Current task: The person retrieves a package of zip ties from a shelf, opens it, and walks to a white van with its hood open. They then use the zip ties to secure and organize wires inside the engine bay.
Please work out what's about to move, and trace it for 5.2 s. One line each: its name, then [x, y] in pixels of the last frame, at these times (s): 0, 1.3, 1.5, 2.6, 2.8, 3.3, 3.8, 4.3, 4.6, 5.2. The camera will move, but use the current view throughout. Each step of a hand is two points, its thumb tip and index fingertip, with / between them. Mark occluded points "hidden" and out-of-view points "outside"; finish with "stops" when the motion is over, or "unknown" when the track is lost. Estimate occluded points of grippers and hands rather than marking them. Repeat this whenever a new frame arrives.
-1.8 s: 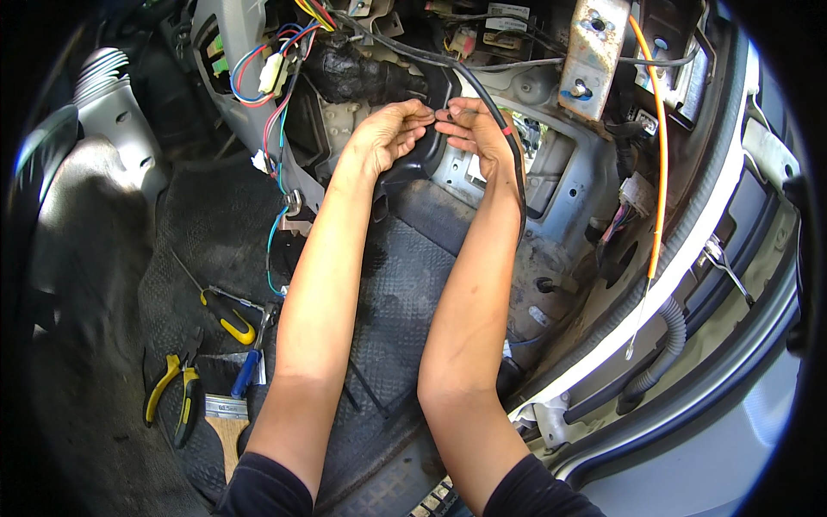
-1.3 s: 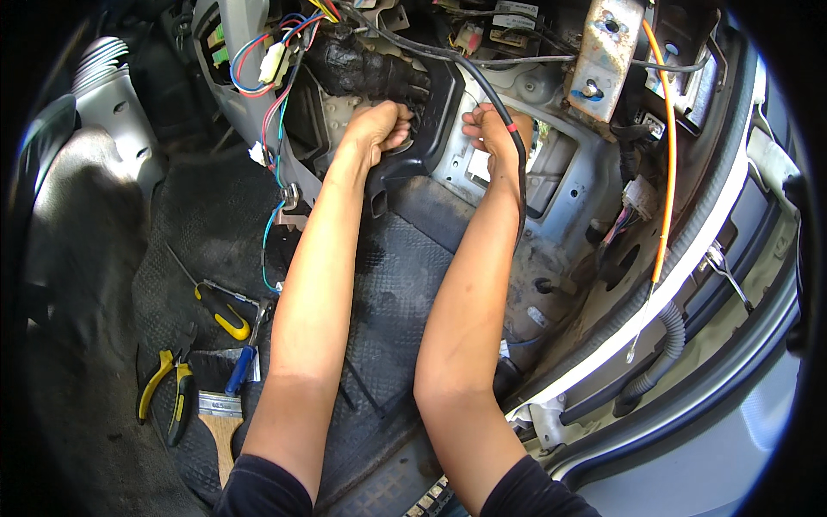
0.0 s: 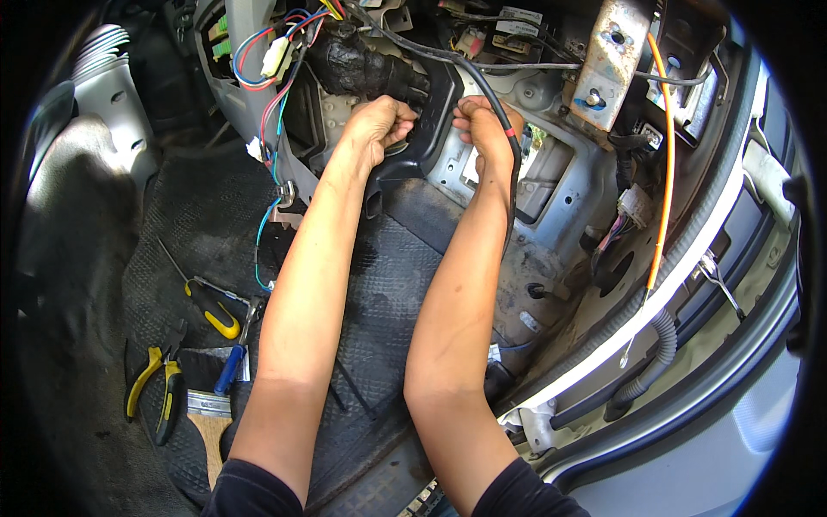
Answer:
black zip tie: [437, 118] [435, 106] [443, 98] [475, 86] [474, 85] [474, 87] [470, 87] [433, 113] [432, 115] [441, 113]
left hand: [410, 113]/[410, 112] [431, 103]/[412, 105] [428, 102]/[406, 101] [394, 104]/[402, 105] [397, 103]/[403, 105] [392, 111]/[402, 112] [391, 105]/[398, 112] [412, 107]/[411, 105] [414, 105]/[412, 105] [426, 108]/[429, 108]
right hand: [465, 102]/[463, 101] [441, 112]/[441, 109] [456, 99]/[454, 96] [481, 83]/[485, 78] [481, 83]/[484, 79] [482, 85]/[484, 83] [479, 84]/[480, 83] [457, 87]/[460, 86] [453, 92]/[456, 93] [453, 99]/[457, 101]

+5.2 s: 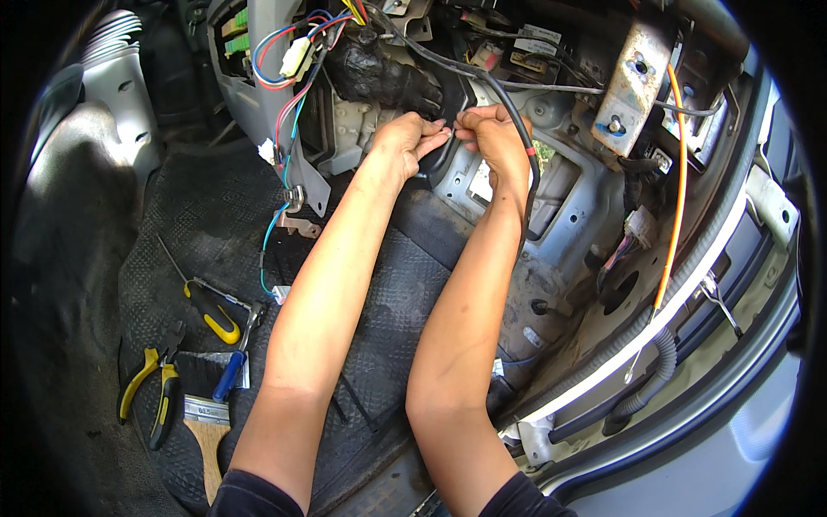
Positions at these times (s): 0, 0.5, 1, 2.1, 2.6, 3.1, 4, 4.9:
right hand: [465, 113]/[468, 115] [454, 122]/[455, 123] [456, 123]/[453, 120] [456, 126]/[453, 119] [450, 123]/[453, 120] [453, 121]/[457, 118] [445, 121]/[444, 119] [446, 123]/[450, 121]

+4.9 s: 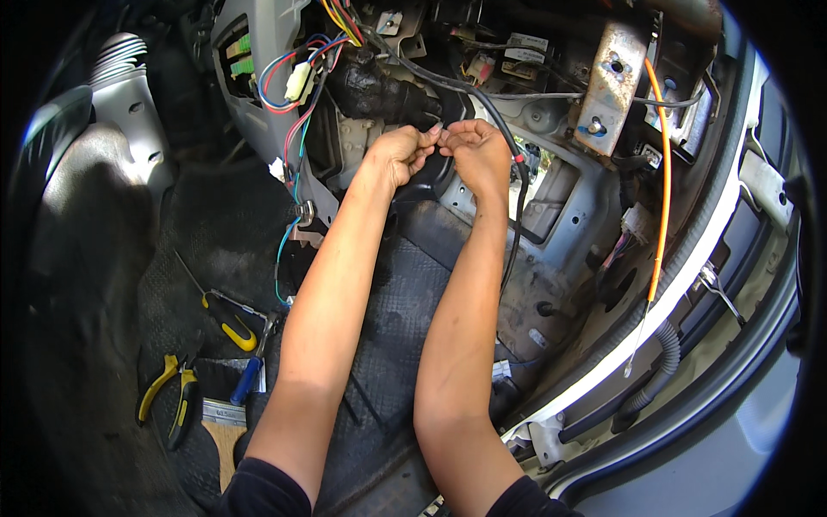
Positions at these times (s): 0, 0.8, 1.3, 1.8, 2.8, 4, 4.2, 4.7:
black zip tie: [441, 131] [447, 134] [448, 131] [446, 133] [447, 144] [457, 135] [456, 135] [443, 136]
left hand: [438, 125]/[438, 137] [446, 128]/[442, 138] [444, 129]/[443, 134] [445, 129]/[442, 133] [439, 147]/[429, 139] [447, 130]/[436, 132] [441, 130]/[430, 136] [425, 131]/[416, 140]
right hand: [447, 135]/[451, 132] [451, 136]/[449, 130] [450, 132]/[456, 133] [449, 132]/[455, 140] [454, 132]/[460, 140] [469, 135]/[467, 137] [468, 138]/[469, 141] [464, 141]/[459, 139]

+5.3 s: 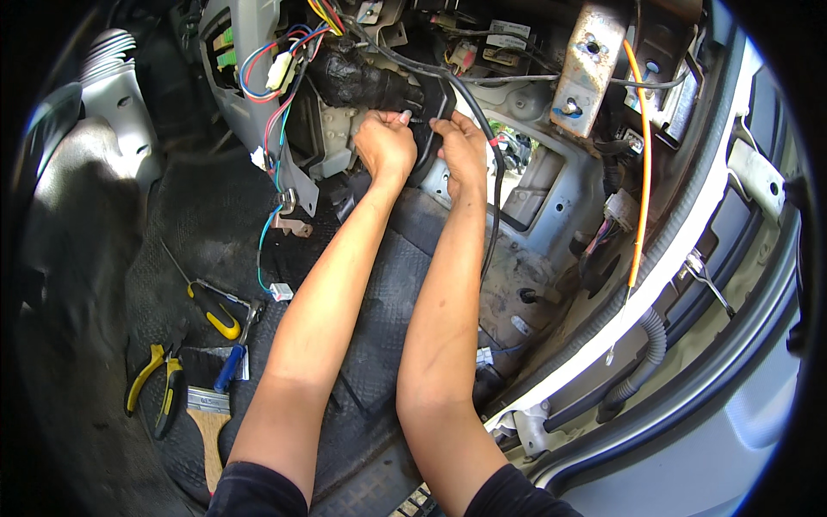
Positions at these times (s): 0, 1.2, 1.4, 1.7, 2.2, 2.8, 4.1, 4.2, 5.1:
yellow and black cutting pliers: [162, 368] [162, 368] [162, 368] [162, 368] [162, 368] [162, 368] [342, 255] [408, 215] [419, 162]
left hand: [405, 115]/[397, 124] [411, 117]/[403, 124] [408, 115]/[403, 124] [413, 116]/[411, 124] [428, 130]/[416, 128] [429, 120]/[421, 123] [420, 118]/[416, 126] [417, 116]/[414, 125] [412, 114]/[412, 127]
right hand: [437, 120]/[442, 113] [450, 92]/[436, 108] [448, 91]/[440, 99] [449, 91]/[439, 98] [443, 114]/[440, 131] [333, 192]/[337, 182] [376, 249]/[347, 240] [424, 215]/[397, 203] [415, 169]/[410, 159]

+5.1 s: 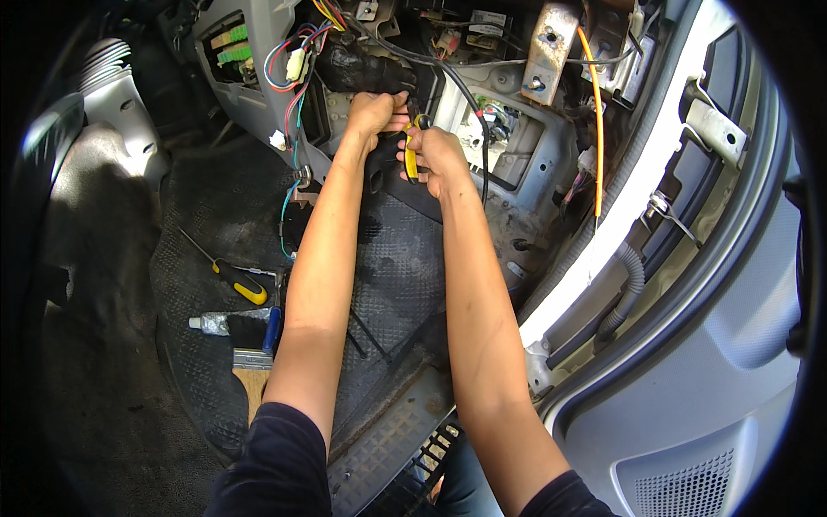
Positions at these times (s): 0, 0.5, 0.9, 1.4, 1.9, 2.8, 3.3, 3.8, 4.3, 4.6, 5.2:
yellow and black cutting pliers: [416, 134] [415, 135] [419, 141] [401, 265] [401, 265] [401, 265] [401, 265] [401, 265] hidden hidden hidden
left hand: [405, 94]/[405, 106] [403, 95]/[403, 107] [396, 94]/[402, 103] [439, 121]/[438, 125] [418, 124]/[403, 130] [375, 133]/[363, 128] [398, 144]/[363, 132] [382, 154]/[358, 135] stops
right hand: [412, 141]/[406, 134] [403, 121]/[402, 145] [407, 150]/[422, 167] [448, 130]/[443, 140] [699, 469]/[682, 482] [431, 392]/[420, 390] [408, 382]/[401, 385] [401, 187]/[398, 187] [387, 155]/[379, 143] [374, 154]/[371, 145] [368, 154]/[366, 145]

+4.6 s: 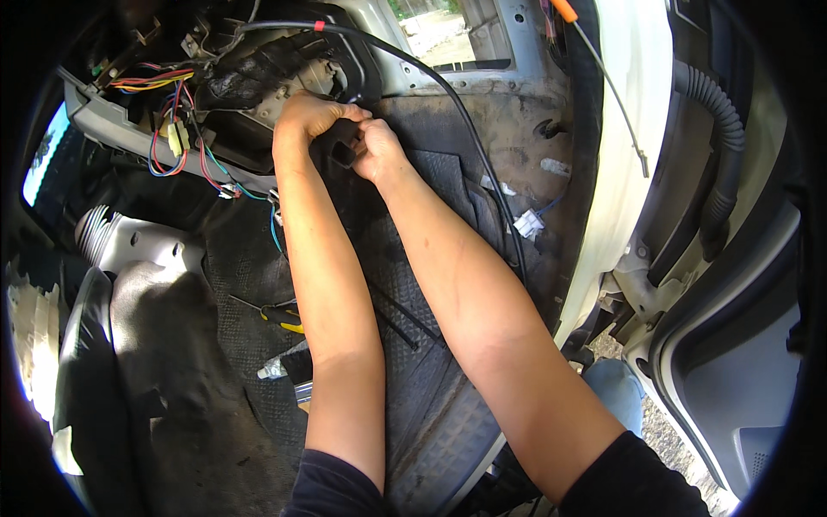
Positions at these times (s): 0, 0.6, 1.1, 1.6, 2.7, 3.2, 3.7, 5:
left hand: [360, 117]/[331, 114] [360, 117]/[330, 113] [358, 118]/[329, 112] [361, 118]/[320, 116] [355, 113]/[334, 110] [343, 89]/[332, 106] [319, 106]/[319, 112] [321, 107]/[332, 102]

